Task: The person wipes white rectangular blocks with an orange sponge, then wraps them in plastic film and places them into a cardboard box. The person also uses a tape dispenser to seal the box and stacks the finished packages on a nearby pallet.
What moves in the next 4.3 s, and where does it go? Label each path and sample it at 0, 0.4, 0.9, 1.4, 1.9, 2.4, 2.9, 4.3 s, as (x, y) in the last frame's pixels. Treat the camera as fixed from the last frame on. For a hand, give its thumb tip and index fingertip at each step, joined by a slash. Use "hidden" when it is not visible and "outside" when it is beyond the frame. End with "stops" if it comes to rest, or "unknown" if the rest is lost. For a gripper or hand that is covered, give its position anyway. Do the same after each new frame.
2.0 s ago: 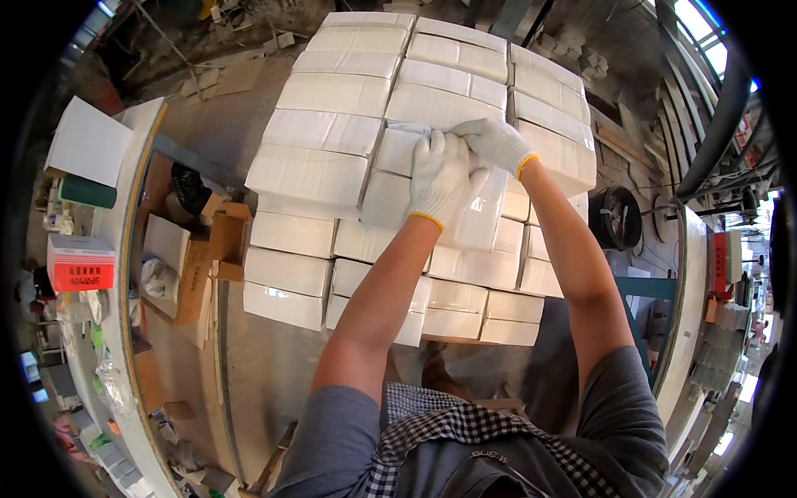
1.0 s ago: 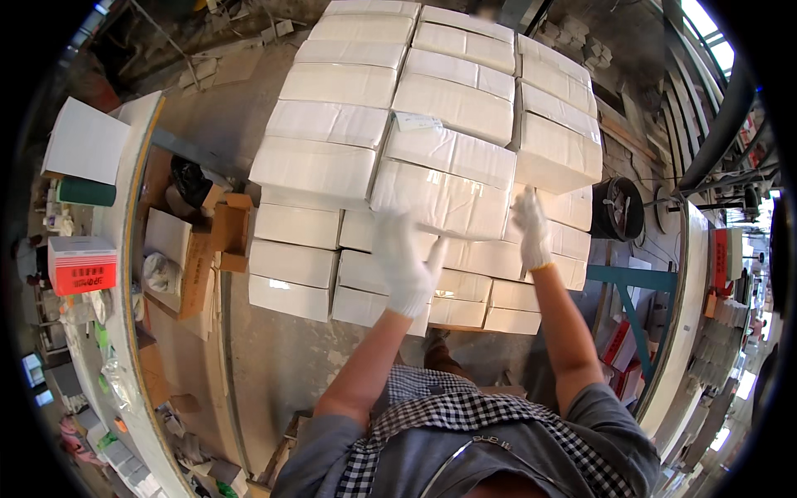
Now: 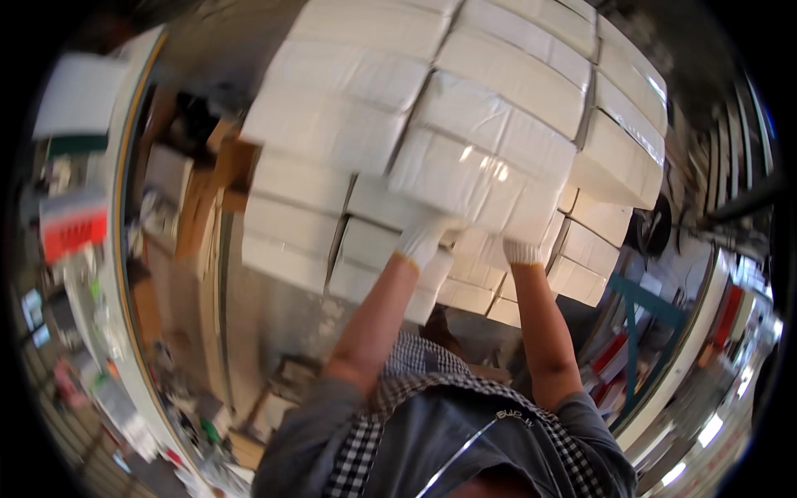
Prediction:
left hand: (468, 219)/(462, 221) (475, 354)/(479, 351) outside outside (122, 441)/(119, 421) (158, 401)/(162, 390) (144, 393)/(150, 386) (365, 415)/(381, 413)
right hand: (535, 201)/(528, 188) (514, 226)/(517, 210) (453, 301)/(456, 288) (291, 305)/(296, 290) (174, 313)/(175, 298) (116, 341)/(104, 326) (104, 322)/(104, 313) (127, 355)/(122, 346)

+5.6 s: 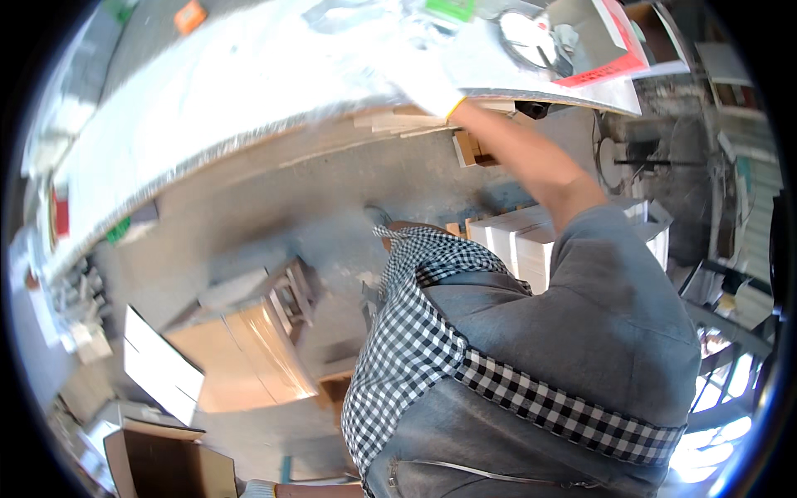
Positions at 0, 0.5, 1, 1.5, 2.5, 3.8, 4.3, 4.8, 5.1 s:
open white cardboard box with brown interior: (168, 464) (74, 328) (34, 227) (81, 142) (151, 77) stops
bundle of clear plastic film: (367, 27) (277, 106) (247, 73) (245, 60) (217, 86) hidden (108, 21) (88, 89) (88, 89)
clear plastic film sheet: hidden (295, 170) (296, 138) (273, 142) (147, 204) (139, 199) (103, 207) (77, 225) (67, 226)
left hand: outside/(217, 497) (83, 402)/(84, 392) (36, 290)/(39, 288) (59, 213)/(62, 206) (102, 131)/(101, 87) (119, 212)/(128, 208) (91, 228)/(102, 216) (70, 231)/(75, 230) (57, 222)/(66, 211)
right hand: (380, 70)/(373, 64) (350, 148)/(350, 139) (339, 93)/(343, 90) (311, 90)/(317, 90) (165, 218)/(177, 210) unknown

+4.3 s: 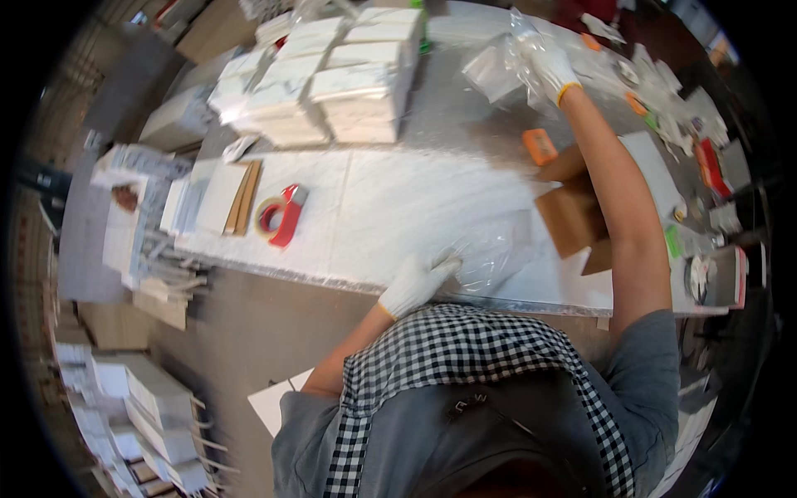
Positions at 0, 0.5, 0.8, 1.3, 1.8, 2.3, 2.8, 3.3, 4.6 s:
bundle of clear plastic film: (504, 65) (451, 106) stops
clear plastic film sheet: (488, 255) (414, 240) (381, 226) (431, 246) (438, 255) (431, 249) (435, 250) (380, 223) (430, 253)
red tape dispenser: (280, 217) (280, 217) (280, 217) (290, 209) (203, 208) (211, 245) (209, 218) stops
stack of white and brown cardboard sheets: (232, 197) (232, 197) (232, 197) (232, 197) (232, 197) (232, 197) (242, 170) stops
left hand: (455, 263)/(454, 255) (378, 234)/(382, 236) (366, 209)/(371, 204) (310, 226)/(293, 216) (215, 214)/(212, 217) (225, 241)/(219, 248) (226, 209)/(217, 216) (371, 228)/(387, 157) (450, 200)/(453, 199)
right hand: (520, 45)/(524, 44) (386, 176)/(380, 151) (404, 212)/(402, 197) (474, 213)/(474, 217) (493, 217)/(492, 231) (478, 218)/(481, 234) (466, 224)/(465, 230) (407, 219)/(409, 219) (425, 306)/(425, 305)

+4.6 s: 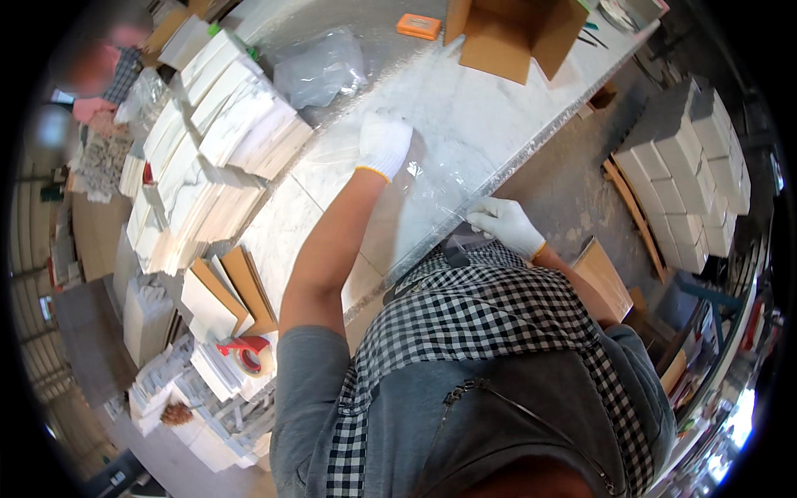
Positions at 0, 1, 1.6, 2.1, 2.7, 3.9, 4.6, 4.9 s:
clear plastic film sheet: (430, 181) (394, 194) (387, 181) (386, 187) (400, 169) (382, 158) (382, 168) (386, 174)
left hand: (397, 130)/(399, 127) (434, 187)/(412, 168) (452, 210)/(433, 182) (444, 205)/(428, 192) (429, 198)/(419, 183) (443, 197)/(431, 162) (241, 156)/(221, 121) (218, 144)/(214, 135)
right hand: (472, 219)/(470, 218) (476, 216)/(481, 206) (436, 165)/(440, 138) (378, 150)/(379, 145) (408, 154)/(395, 130) (372, 116)/(375, 110) stops

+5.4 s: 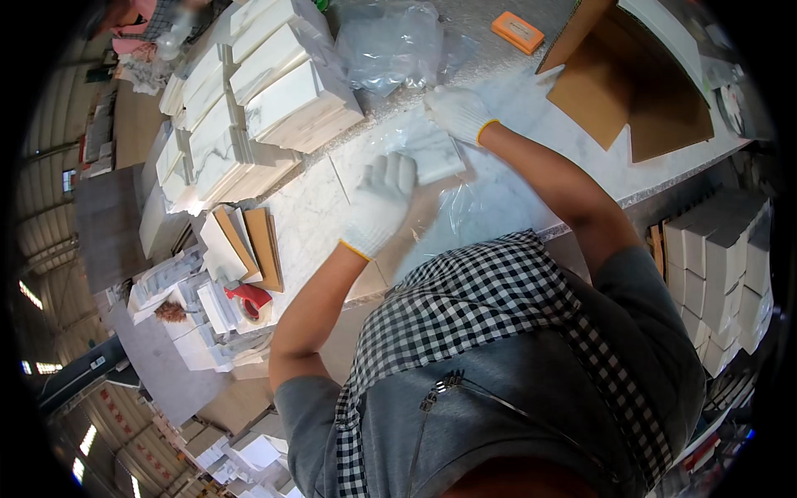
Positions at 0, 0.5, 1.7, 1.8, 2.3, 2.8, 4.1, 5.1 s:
clear plastic film sheet: (442, 193) (443, 173) (437, 180) (436, 186) (439, 212) (440, 214) (437, 211) (455, 212)
white marble tile: (430, 162) (447, 178) (441, 175) (441, 174) (435, 183) (432, 181) (428, 184) (462, 167)
white marble tile: (281, 100) (281, 100) (281, 100) (281, 100) (281, 100) (281, 100) (283, 93) (444, 169)
left hand: (401, 179)/(401, 161) (440, 209)/(433, 178) (439, 202)/(424, 157) (430, 192)/(407, 147) (396, 182)/(393, 161) (403, 211)/(406, 194) (308, 120)/(288, 71) (454, 187)/(425, 151)
right hand: (434, 110)/(437, 107) (432, 111)/(436, 106) (433, 115)/(436, 110) (435, 118)/(437, 113) (453, 159)/(445, 154) (470, 181)/(462, 181) (476, 195)/(462, 192) (484, 208)/(473, 196)

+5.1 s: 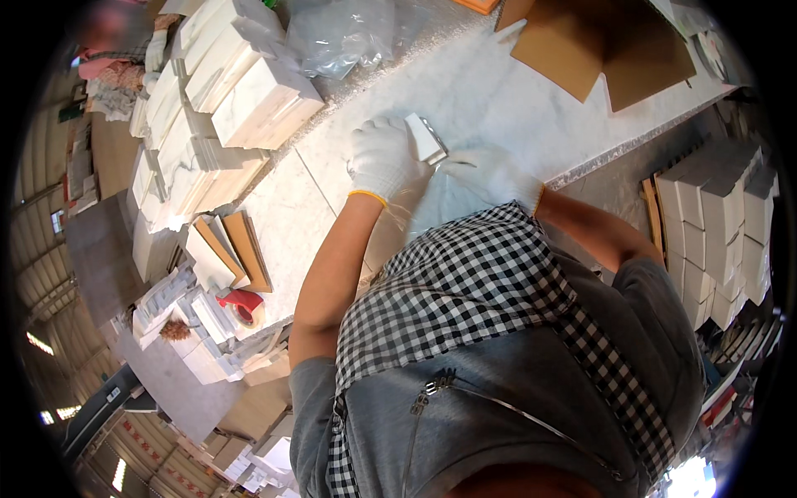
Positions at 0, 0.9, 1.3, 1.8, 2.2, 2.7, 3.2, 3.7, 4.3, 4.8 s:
clear plastic film sheet: (430, 187) (432, 201) (429, 223) (379, 133) (381, 111) (386, 115) (399, 138) stops
white marble tile: (411, 143) (412, 146) (407, 157) (403, 170) stops
left hand: (425, 161)/(390, 129) (429, 171)/(396, 124) (399, 161)/(376, 126) (365, 146)/(368, 139) (357, 140)/(364, 138) (367, 148)/(377, 150) (369, 139)/(375, 143) stops
right hand: (460, 178)/(446, 167) (459, 249)/(457, 248) (467, 253)/(459, 257) (367, 92)/(345, 102) (380, 25)/(382, 15) (415, 126)/(417, 93) (273, 99)/(246, 77) (253, 128)/(222, 111) (256, 135)/(235, 120) (258, 124)/(224, 114)

